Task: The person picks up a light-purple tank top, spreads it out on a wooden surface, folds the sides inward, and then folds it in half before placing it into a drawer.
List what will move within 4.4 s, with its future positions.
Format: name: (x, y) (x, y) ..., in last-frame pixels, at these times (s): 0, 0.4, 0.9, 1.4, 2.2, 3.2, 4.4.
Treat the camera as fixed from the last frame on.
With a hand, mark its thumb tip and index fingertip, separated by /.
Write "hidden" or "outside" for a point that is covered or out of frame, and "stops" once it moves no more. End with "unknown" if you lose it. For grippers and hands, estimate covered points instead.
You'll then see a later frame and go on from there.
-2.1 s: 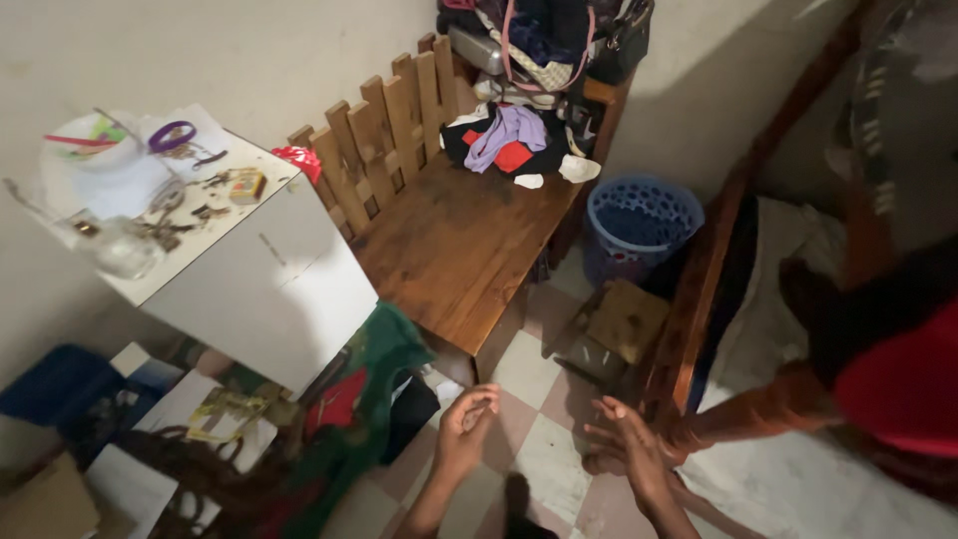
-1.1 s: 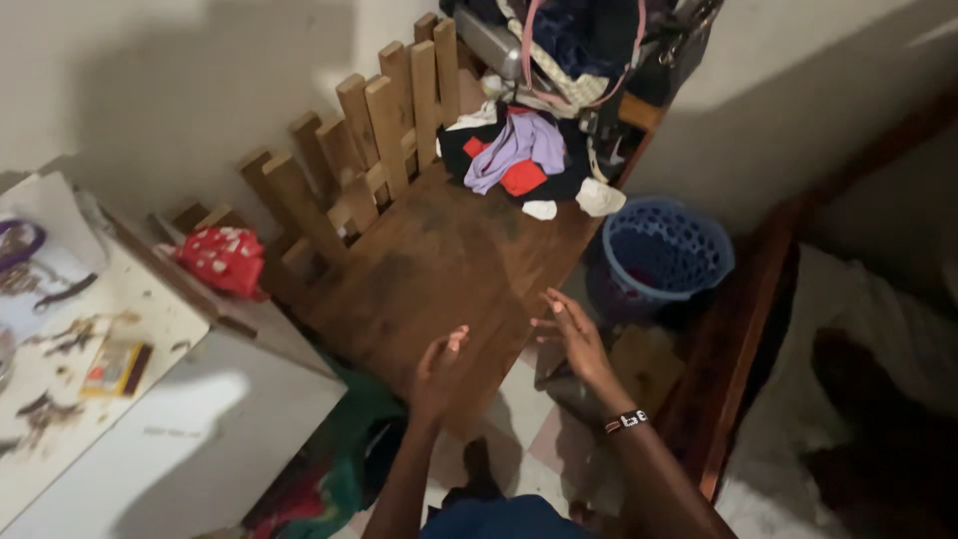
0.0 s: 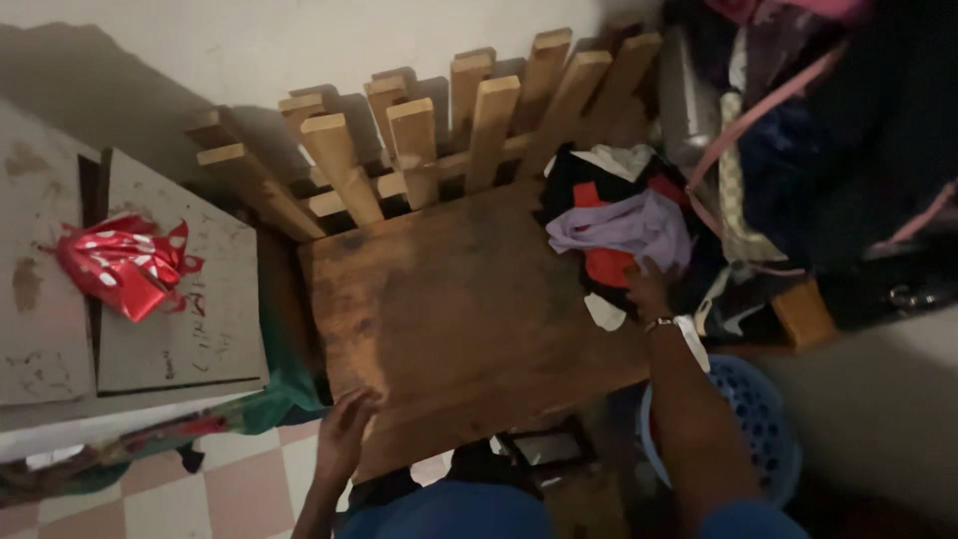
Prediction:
light-purple tank top: (626, 228) (608, 227) (434, 280) (378, 317) (431, 304) (351, 316) (394, 325)
left hand: (369, 403)/(371, 390) (348, 420)/(351, 405) (354, 351)/(366, 337) (191, 318)/(269, 288) (263, 377)/(256, 344) (301, 376)/(296, 379) (270, 400)/(280, 383)
right hand: (619, 260)/(632, 250) (619, 238)/(623, 241) (461, 262)/(456, 252) (440, 389)/(441, 367) (494, 237)/(493, 222) (409, 290)/(327, 262) (467, 335)/(407, 260)

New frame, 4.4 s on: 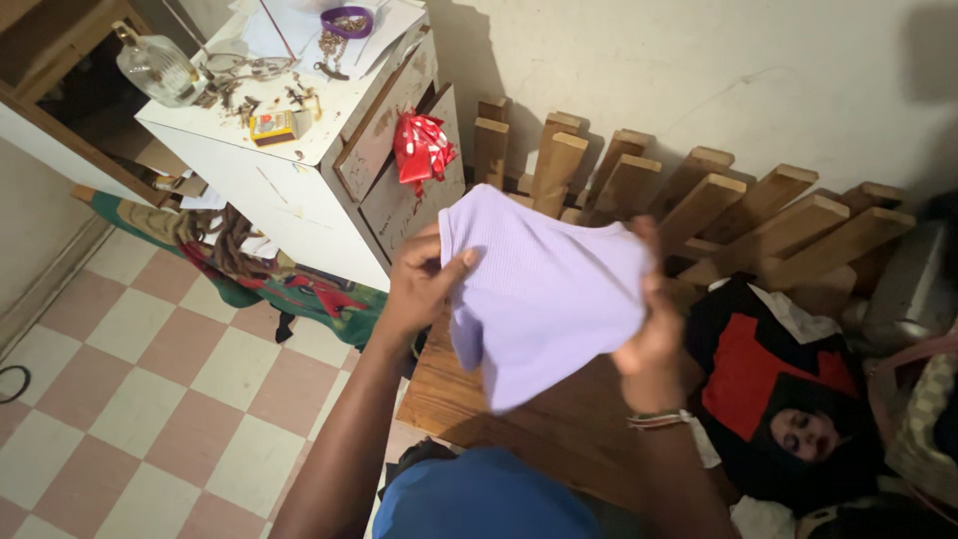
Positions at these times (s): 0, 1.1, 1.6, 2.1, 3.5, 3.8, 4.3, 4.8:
light-purple tank top: (542, 292) (552, 267) (543, 252) (500, 303) (560, 278) (557, 259) (546, 289) (540, 277)
left hand: (476, 254)/(483, 252) (479, 221)/(476, 190) (470, 206)/(466, 189) (517, 201)/(521, 198) (475, 226)/(471, 215) (471, 202)/(463, 198) (515, 186)/(497, 198) (536, 217)/(544, 196)
right hand: (649, 287)/(625, 220) (645, 241)/(651, 214) (642, 229)/(647, 206) (577, 245)/(587, 199) (690, 192)/(691, 178) (697, 198)/(690, 184) (667, 177)/(669, 172) (570, 209)/(562, 197)

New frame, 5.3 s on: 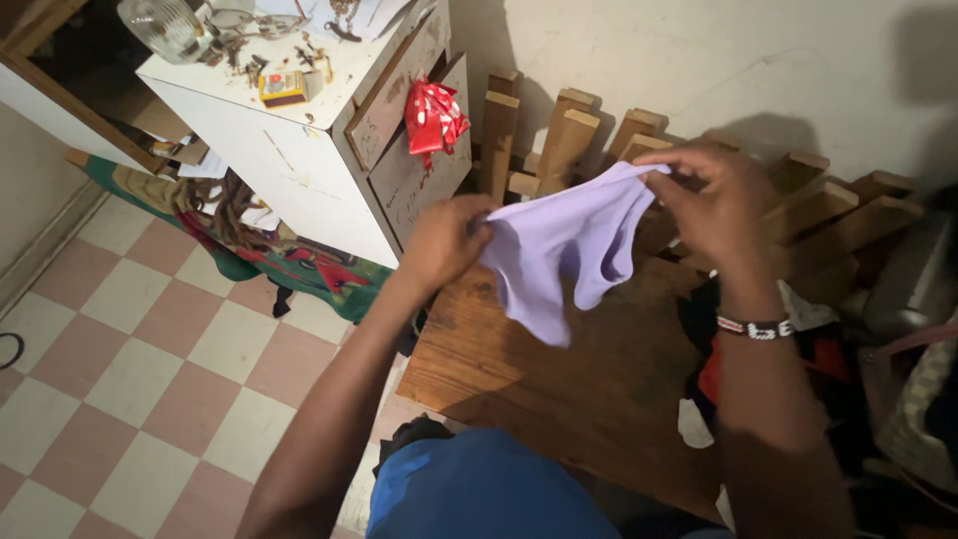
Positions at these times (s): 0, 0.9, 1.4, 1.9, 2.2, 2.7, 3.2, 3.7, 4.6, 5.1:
light-purple tank top: (563, 243) (546, 257) (555, 256) (557, 246) (561, 251) (560, 264) (552, 328) (540, 346) stops
left hand: (488, 229)/(495, 210) (499, 235)/(504, 227) (494, 239)/(498, 222) (482, 223)/(484, 195) (484, 228)/(475, 211) (496, 227)/(501, 217) (484, 300)/(490, 300) (497, 273)/(491, 259) (476, 411)/(486, 392) (500, 384)/(506, 371)
right hand: (646, 185)/(646, 167) (666, 208)/(658, 200) (676, 195)/(666, 185) (681, 201)/(673, 189) (685, 216)/(676, 203) (681, 227)/(674, 214) (668, 320)/(650, 315) (618, 288)/(613, 266) (540, 416)/(557, 394) (551, 414)/(567, 405)

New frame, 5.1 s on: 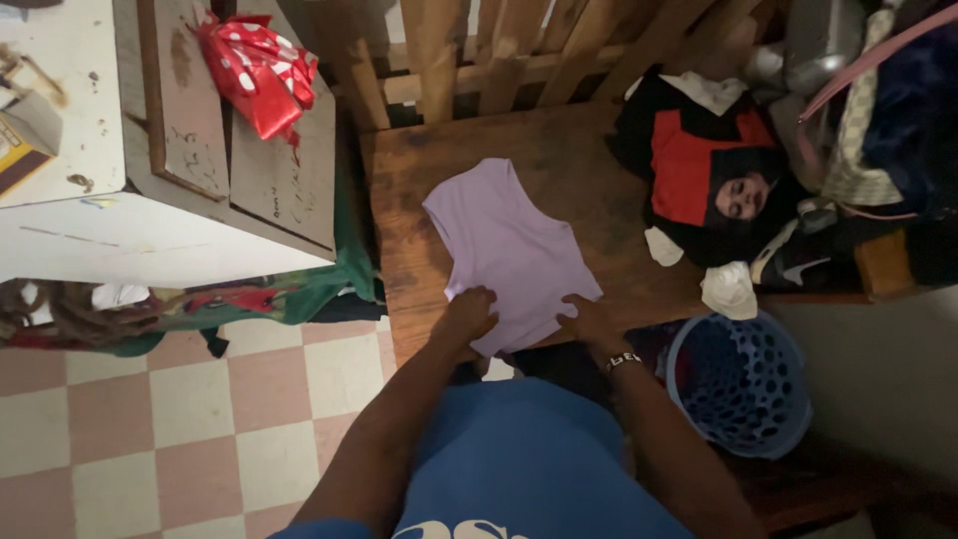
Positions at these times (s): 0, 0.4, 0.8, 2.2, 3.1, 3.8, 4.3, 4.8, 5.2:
light-purple tank top: (509, 258) (502, 248) (508, 246) (490, 221) (514, 249) (515, 249) (507, 238) stops
left hand: (495, 315)/(492, 299) (500, 298)/(494, 282) (485, 245)/(480, 229) (555, 304)/(532, 280) (504, 340)/(499, 340) (505, 350)/(501, 348) (519, 290)/(512, 290) (494, 333)/(495, 321) (502, 311)/(508, 299)
right hand: (555, 316)/(562, 298) (545, 282)/(547, 262) (515, 234)/(507, 205) (557, 203)/(558, 195) (601, 292)/(591, 283) (605, 286)/(606, 279) (539, 272)/(535, 252) (550, 309)/(539, 286) (553, 276)/(550, 254)

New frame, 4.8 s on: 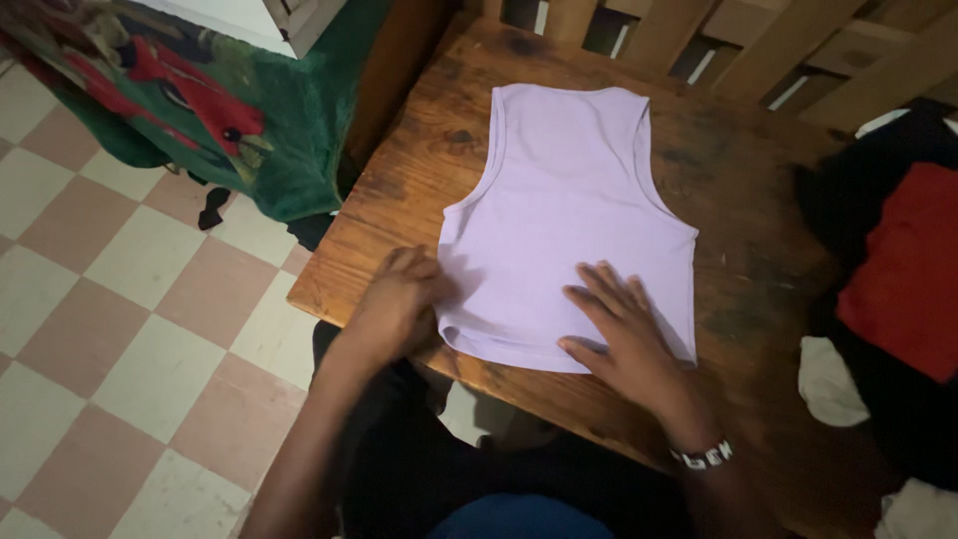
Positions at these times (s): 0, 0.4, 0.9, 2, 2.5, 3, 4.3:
left hand: (440, 314)/(453, 292) (476, 281)/(499, 267) (560, 242)/(535, 179) (568, 150)/(544, 102) (574, 137)/(546, 79) (628, 311)/(621, 239) (637, 402)/(622, 313)
right hand: (562, 343)/(567, 292) (603, 289)/(619, 253) (583, 211)/(628, 166) (603, 132)/(629, 94) (600, 124)/(627, 86) (638, 248)/(653, 199) (634, 285)/(647, 257)

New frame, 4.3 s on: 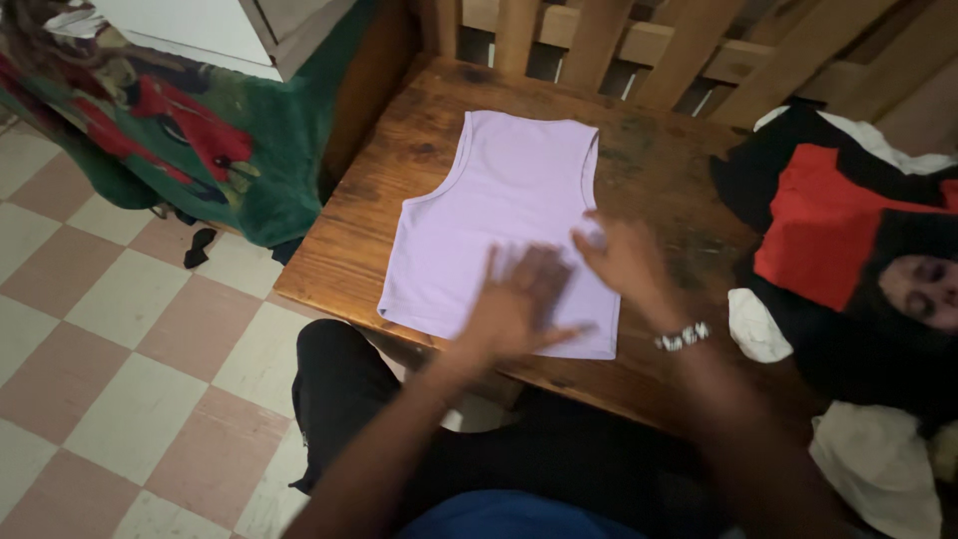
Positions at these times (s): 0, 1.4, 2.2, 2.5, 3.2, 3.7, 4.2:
light-purple tank top: (509, 235) (509, 230) (497, 229) (490, 231) (484, 228) stops
left hand: (580, 332)/(563, 263) (603, 336)/(590, 335) (567, 313)/(556, 319) (522, 307)/(513, 311) (507, 306)/(491, 315) (562, 318)/(546, 265) (564, 325)/(545, 266)
right hand: (572, 242)/(583, 222) (603, 241)/(632, 248) (569, 203)/(580, 189) (532, 204)/(544, 200) (570, 192)/(572, 185) (553, 211)/(554, 188) (541, 160)/(561, 129)

